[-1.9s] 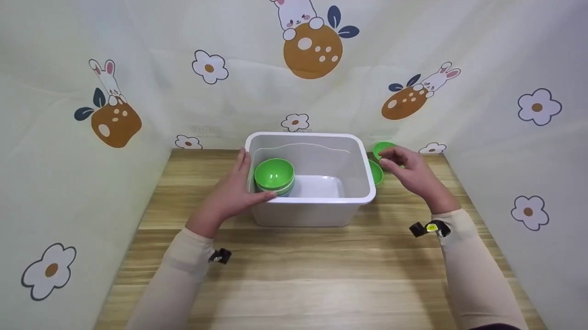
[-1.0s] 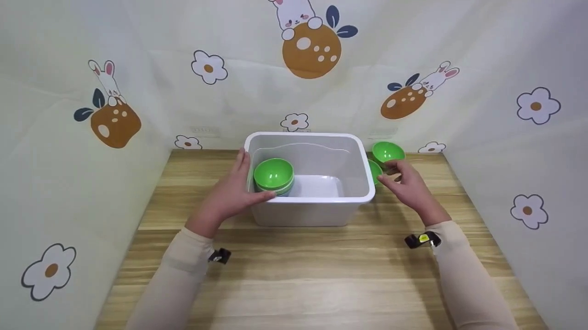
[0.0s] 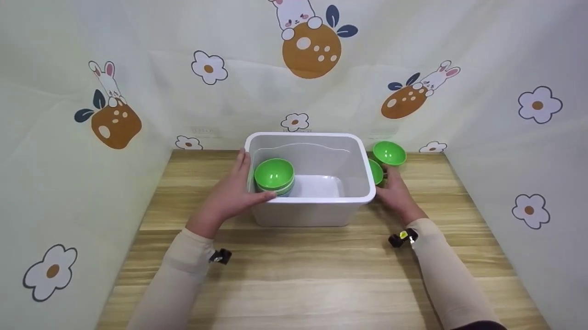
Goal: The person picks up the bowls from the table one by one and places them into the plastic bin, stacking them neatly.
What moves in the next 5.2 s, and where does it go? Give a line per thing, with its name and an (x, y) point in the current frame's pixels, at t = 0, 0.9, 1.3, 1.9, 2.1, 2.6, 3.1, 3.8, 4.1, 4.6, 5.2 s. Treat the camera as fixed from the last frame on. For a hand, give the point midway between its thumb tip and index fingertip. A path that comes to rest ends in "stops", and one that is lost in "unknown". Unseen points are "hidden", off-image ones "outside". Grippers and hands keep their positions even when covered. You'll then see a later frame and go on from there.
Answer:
green plastic bowl: (377, 172) (377, 172) (377, 172) (376, 172) (377, 173) (380, 175) (384, 171) (395, 160) (394, 156) (388, 149) (369, 145)
right hand: (368, 177) (365, 176) (365, 176) (366, 175) (367, 177) (374, 178) (385, 174) (397, 164) (396, 159) (390, 151) (369, 148)

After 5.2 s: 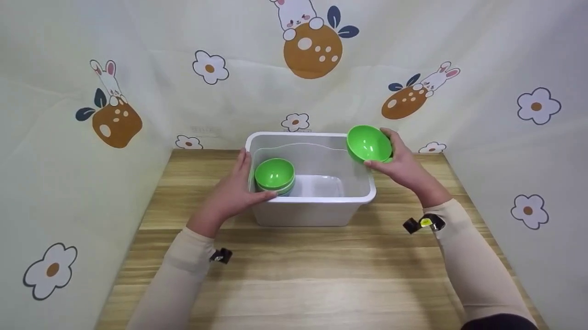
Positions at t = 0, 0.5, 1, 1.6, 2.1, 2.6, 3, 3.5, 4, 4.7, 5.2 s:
green plastic bowl: (369, 145) (351, 144) (332, 147) (311, 146) (294, 146) (281, 147) (277, 149) (274, 155) (273, 165) (274, 171) (274, 171)
right hand: (369, 148) (351, 147) (332, 151) (311, 149) (294, 150) (280, 151) (277, 151) (274, 158) (273, 169) (273, 173) (274, 174)

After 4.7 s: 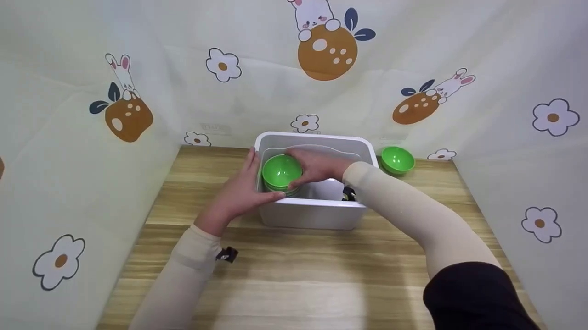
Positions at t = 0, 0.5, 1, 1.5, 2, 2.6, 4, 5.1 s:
right hand: (281, 173) (282, 174) (292, 164) (324, 155) (371, 153) (394, 161) (403, 163) (396, 162)

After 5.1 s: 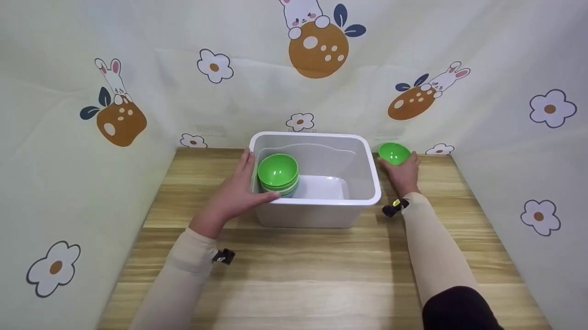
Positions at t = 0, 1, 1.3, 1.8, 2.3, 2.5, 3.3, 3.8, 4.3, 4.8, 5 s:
green plastic bowl: (394, 154) (398, 157) (399, 158) (399, 156) (395, 153) (393, 151) (382, 148) (362, 146) (342, 146) (325, 148) (319, 148)
right hand: (394, 158) (396, 160) (397, 160) (397, 158) (395, 154) (393, 152) (380, 149) (360, 147) (340, 148) (324, 150) (318, 150)

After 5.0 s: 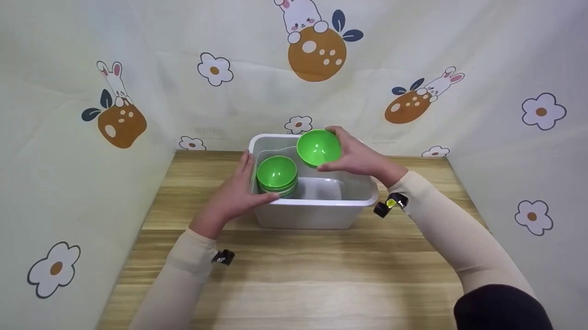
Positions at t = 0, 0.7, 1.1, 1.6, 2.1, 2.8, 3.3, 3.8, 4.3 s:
green plastic bowl: (319, 148) (305, 146) (295, 145) (285, 150) (279, 156) (277, 163) (277, 167) stops
right hand: (317, 152) (304, 150) (293, 149) (283, 154) (278, 159) (274, 166) (274, 170) stops

